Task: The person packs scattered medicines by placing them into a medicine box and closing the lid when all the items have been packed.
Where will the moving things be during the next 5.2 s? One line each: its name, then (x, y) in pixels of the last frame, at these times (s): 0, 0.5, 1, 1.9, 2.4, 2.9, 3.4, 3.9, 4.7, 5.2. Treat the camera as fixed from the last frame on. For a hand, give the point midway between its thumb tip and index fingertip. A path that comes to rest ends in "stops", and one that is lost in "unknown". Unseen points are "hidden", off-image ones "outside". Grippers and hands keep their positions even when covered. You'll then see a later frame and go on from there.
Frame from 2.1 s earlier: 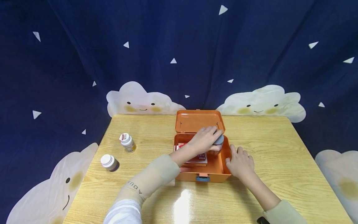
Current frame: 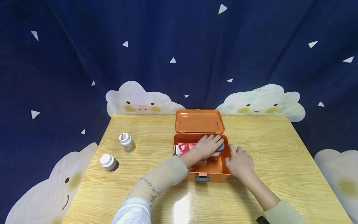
left hand: (224, 147) (221, 145) (211, 138) (172, 130) (149, 127) (131, 130) (128, 134) (127, 135) (129, 135) (133, 132)

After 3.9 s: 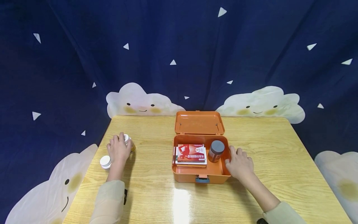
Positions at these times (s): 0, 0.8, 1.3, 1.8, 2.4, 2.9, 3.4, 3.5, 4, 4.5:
clear pill bottle with stickered white cap: (128, 142) (128, 142) (133, 140) (141, 133) (155, 128) (175, 130) (193, 141) (196, 144) (209, 154) (217, 159)
left hand: (128, 136) (129, 137) (133, 134) (140, 128) (155, 122) (174, 125) (195, 136) (198, 138) (213, 150) (221, 155)

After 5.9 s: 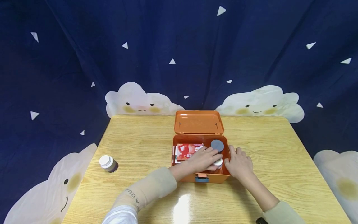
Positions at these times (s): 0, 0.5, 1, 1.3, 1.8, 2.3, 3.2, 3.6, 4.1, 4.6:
left hand: (222, 163) (222, 163) (222, 163) (222, 163) (216, 155) (196, 142) (154, 135) (134, 140) (114, 149) (107, 157)

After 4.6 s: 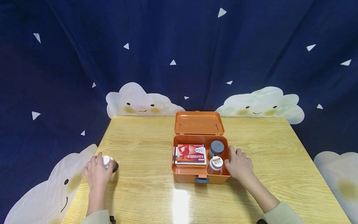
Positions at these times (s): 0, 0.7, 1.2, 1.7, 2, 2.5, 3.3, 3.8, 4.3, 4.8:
dark pill bottle with white cap: (109, 164) (109, 164) (111, 164) (118, 157) (126, 150) (142, 142) (167, 134) (181, 139) (192, 149) (199, 158)
left hand: (108, 157) (109, 159) (110, 160) (117, 154) (125, 147) (143, 137) (167, 129) (183, 134) (196, 146) (203, 157)

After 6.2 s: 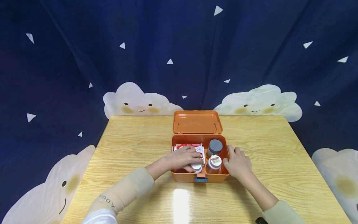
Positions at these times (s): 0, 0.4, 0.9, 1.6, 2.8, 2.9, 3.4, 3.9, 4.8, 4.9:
left hand: (201, 168) (201, 170) (203, 172) (203, 172) (184, 113) (180, 113) (176, 116) (180, 122) (177, 119) (177, 118)

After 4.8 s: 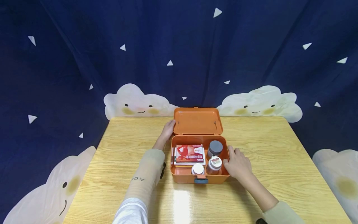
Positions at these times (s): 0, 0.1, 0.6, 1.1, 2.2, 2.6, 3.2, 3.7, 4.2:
orange medicine box lid: (198, 121) (198, 120) (198, 115) (198, 114) (200, 116) (201, 119) (201, 121) (200, 124) (199, 133)
left hand: (177, 120) (178, 119) (176, 114) (176, 111) (176, 103) (175, 108) (176, 112) (176, 118) (178, 130)
right hand: (228, 153) (228, 153) (228, 153) (228, 153) (228, 153) (226, 149) (238, 108) (228, 112) (228, 127)

